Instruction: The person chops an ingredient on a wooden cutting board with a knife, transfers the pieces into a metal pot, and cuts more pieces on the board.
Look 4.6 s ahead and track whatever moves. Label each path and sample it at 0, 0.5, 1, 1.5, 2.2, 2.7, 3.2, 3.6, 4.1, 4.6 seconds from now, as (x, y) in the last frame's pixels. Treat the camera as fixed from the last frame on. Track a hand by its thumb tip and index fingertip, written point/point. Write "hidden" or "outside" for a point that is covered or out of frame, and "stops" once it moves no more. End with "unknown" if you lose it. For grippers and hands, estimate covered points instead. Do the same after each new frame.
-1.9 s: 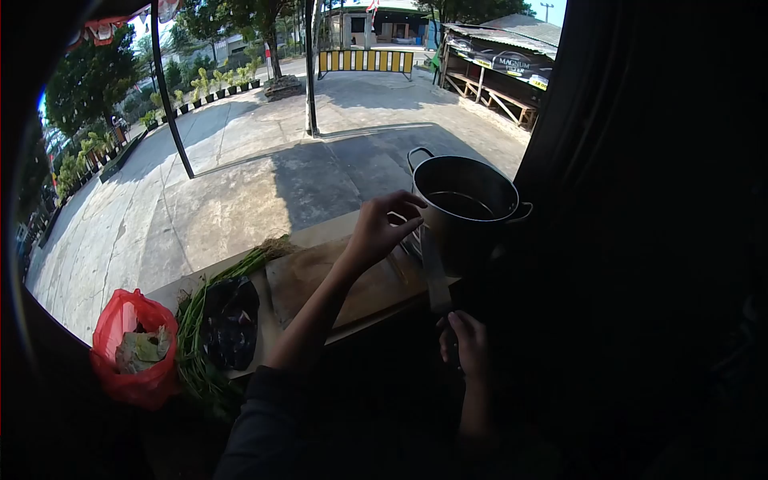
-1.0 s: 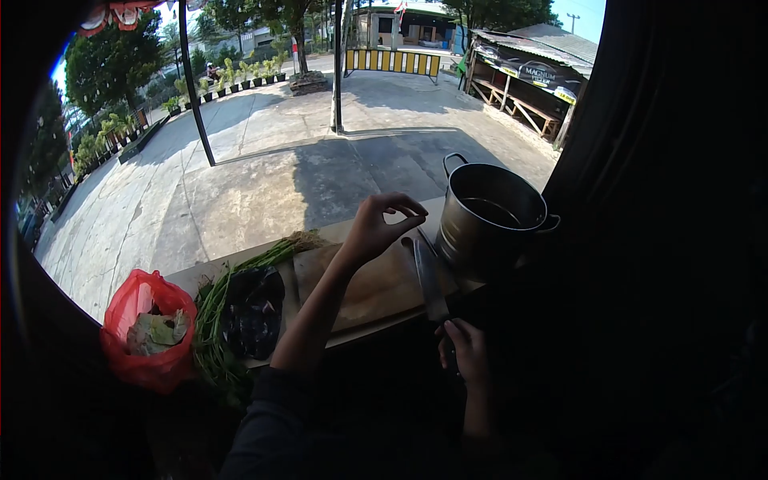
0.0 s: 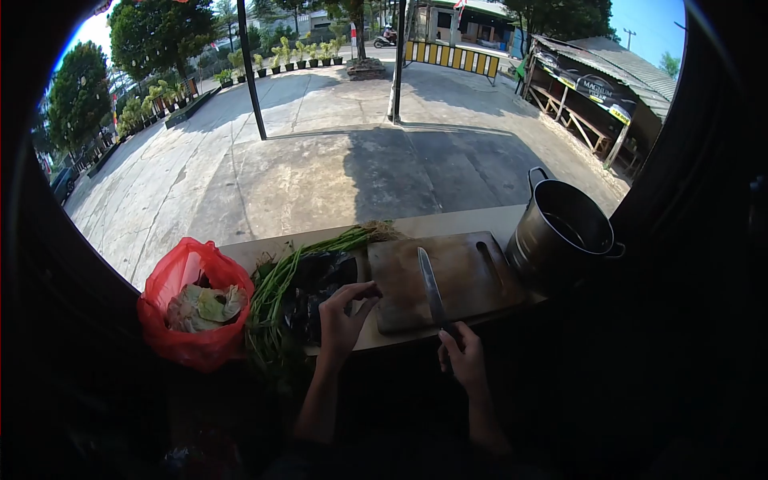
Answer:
garlic clove piece: (376, 292) (426, 298) stops
left hand: (373, 298)/(370, 280) (425, 305)/(424, 292) (420, 307)/(426, 296) stops
right hand: (441, 330)/(439, 336) (450, 320)/(458, 322) (446, 333)/(455, 332) (441, 343)/(453, 334) (444, 341)/(456, 333) (447, 341)/(458, 333) (446, 340)/(459, 336) (445, 332)/(456, 326) (450, 337)/(460, 325) (445, 327)/(455, 318)

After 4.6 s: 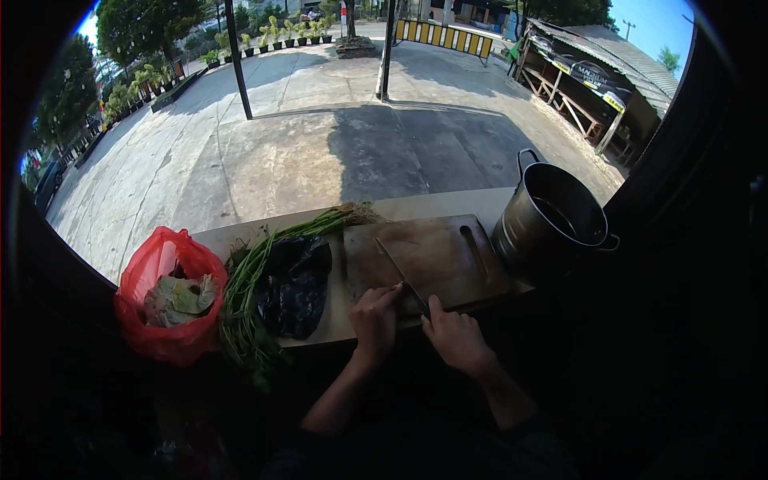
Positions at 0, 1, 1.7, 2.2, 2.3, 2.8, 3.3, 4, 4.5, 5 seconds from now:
kitchen knife with black handle: (407, 283) (403, 276) (416, 293) (418, 293) (407, 281) (402, 276) (399, 276) (410, 282) (447, 284) (444, 287)
garlic clove piece: (400, 286) (400, 286) (400, 284) (400, 282) (399, 282) (399, 283) (400, 284) (394, 277) (384, 272) (384, 267)
left hand: (395, 294)/(400, 286) (395, 294)/(400, 288) (396, 293)/(402, 286) (396, 293)/(401, 287) (394, 293)/(401, 286) (396, 294)/(402, 287) (395, 295)/(402, 288) (392, 289)/(395, 279) (387, 280)/(382, 269) (420, 291)/(418, 275)
right hand: (423, 319)/(433, 310) (421, 315)/(433, 305) (435, 336)/(446, 324) (437, 335)/(448, 325) (424, 319)/(435, 308) (421, 314)/(431, 303) (418, 311)/(428, 298) (432, 320)/(444, 311) (457, 320)/(460, 329) (454, 317)/(459, 322)

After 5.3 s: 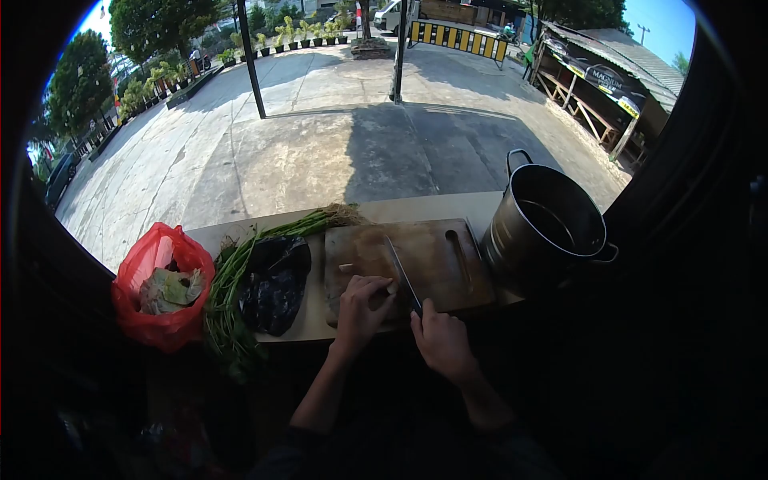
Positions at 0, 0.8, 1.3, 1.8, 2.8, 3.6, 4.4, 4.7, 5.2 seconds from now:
kitchen knife with black handle: (407, 280) (394, 278) (393, 279) (396, 273) (391, 269) stops
right hand: (413, 314)/(425, 318) (399, 315)/(415, 315) (398, 318)/(412, 317) (405, 303)/(421, 304) (401, 298)/(415, 295) (396, 302)/(409, 298) (392, 306)/(407, 302) (399, 304)/(411, 299) (399, 301)/(415, 297)

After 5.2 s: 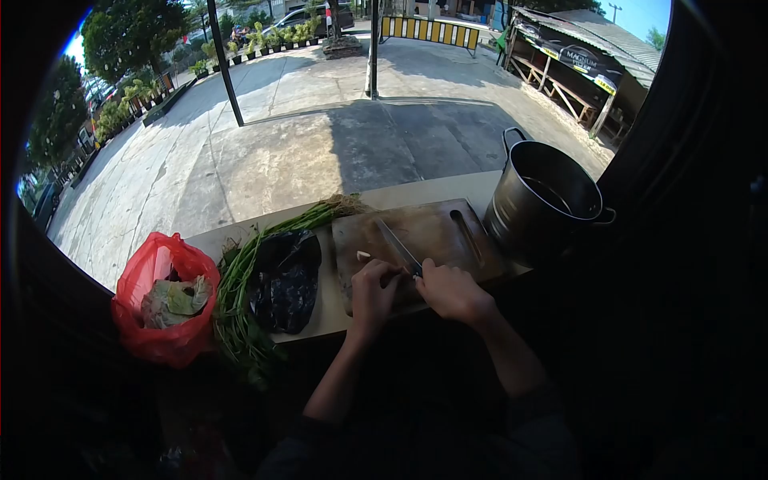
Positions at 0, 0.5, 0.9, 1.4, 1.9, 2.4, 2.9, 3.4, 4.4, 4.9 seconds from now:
kitchen knife with black handle: (403, 253) (401, 259) (398, 250) (401, 258) (401, 259) (403, 264) (410, 265) (420, 249) (417, 267) (420, 265)
left hand: (401, 275)/(399, 265) (395, 274)/(398, 266) (399, 276)/(398, 265) (396, 276)/(396, 266) (399, 275)/(398, 265) (394, 271)/(393, 261) (395, 265)/(391, 257) (399, 268)/(394, 259) (425, 278)/(422, 271) (410, 249)/(409, 241)
right hand: (417, 281)/(432, 276) (413, 293)/(426, 287) (415, 280)/(427, 274) (417, 292)/(430, 287) (416, 294)/(428, 286) (418, 298)/(432, 291) (428, 297)/(441, 290) (435, 280)/(445, 276) (433, 300)/(445, 285) (434, 298)/(445, 290)

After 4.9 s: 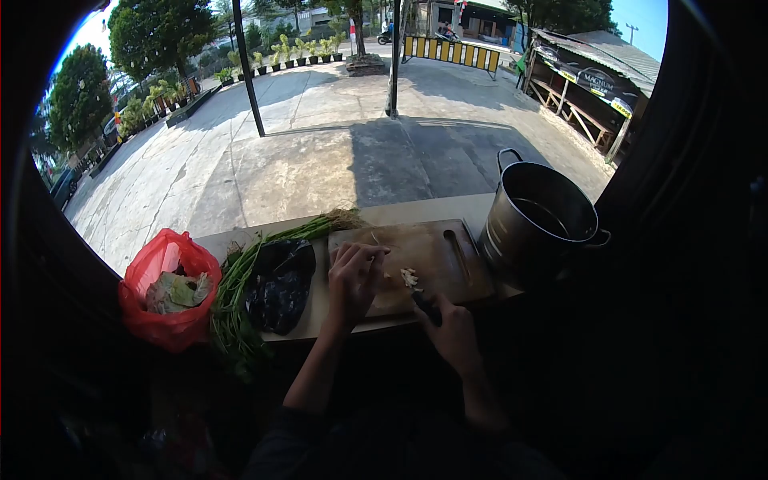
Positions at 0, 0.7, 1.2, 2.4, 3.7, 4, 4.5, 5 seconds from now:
kitchen knife with black handle: (404, 280) (404, 284) (385, 285) (373, 273) (387, 288) (375, 282) (398, 278) (390, 277)
garlic clove piece: (388, 276) (388, 291) (379, 288) (378, 289) (380, 289) (378, 290) (381, 281) (383, 283)
left hand: (390, 263)/(391, 255) (381, 295)/(382, 287) (376, 294)/(376, 285) (376, 294)/(375, 288) (378, 295)/(373, 287) (375, 298)/(369, 286) (379, 287)/(376, 279) (377, 287)/(374, 280)
right hand: (416, 313)/(428, 306) (414, 315)/(427, 314) (399, 315)/(412, 311) (386, 304)/(399, 303) (402, 325)/(414, 319) (392, 318)/(397, 312) (412, 306)/(419, 314) (405, 305)/(415, 307)

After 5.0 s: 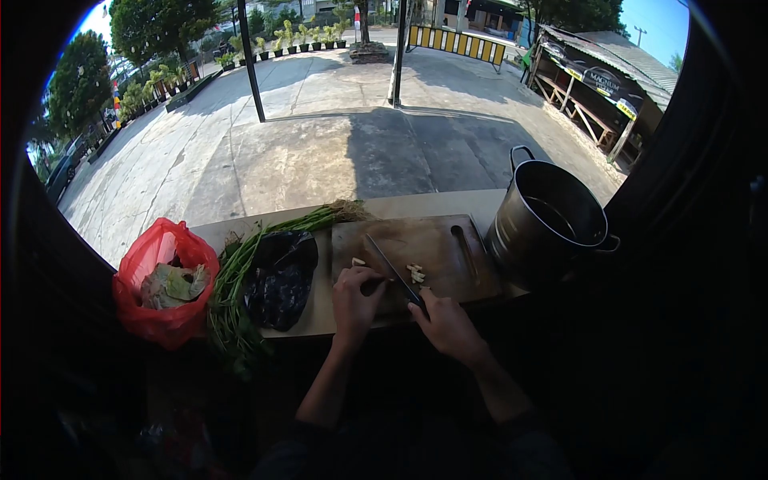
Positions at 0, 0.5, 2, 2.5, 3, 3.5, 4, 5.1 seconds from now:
kitchen knife with black handle: (397, 275) (392, 272) (387, 277) (406, 294) (404, 272) (391, 274) (386, 273) (379, 265)
left hand: (383, 283)/(379, 276) (383, 285)/(378, 278) (374, 283)/(371, 277) (391, 280)/(396, 270) (362, 259)/(366, 247) (380, 292)/(378, 285) stops
right hand: (412, 304)/(422, 306) (401, 307)/(417, 308) (407, 313)/(418, 300) (424, 322)/(432, 303) (416, 300)/(426, 301) (400, 299)/(413, 302) (396, 307)/(411, 307) (391, 294)/(406, 294)

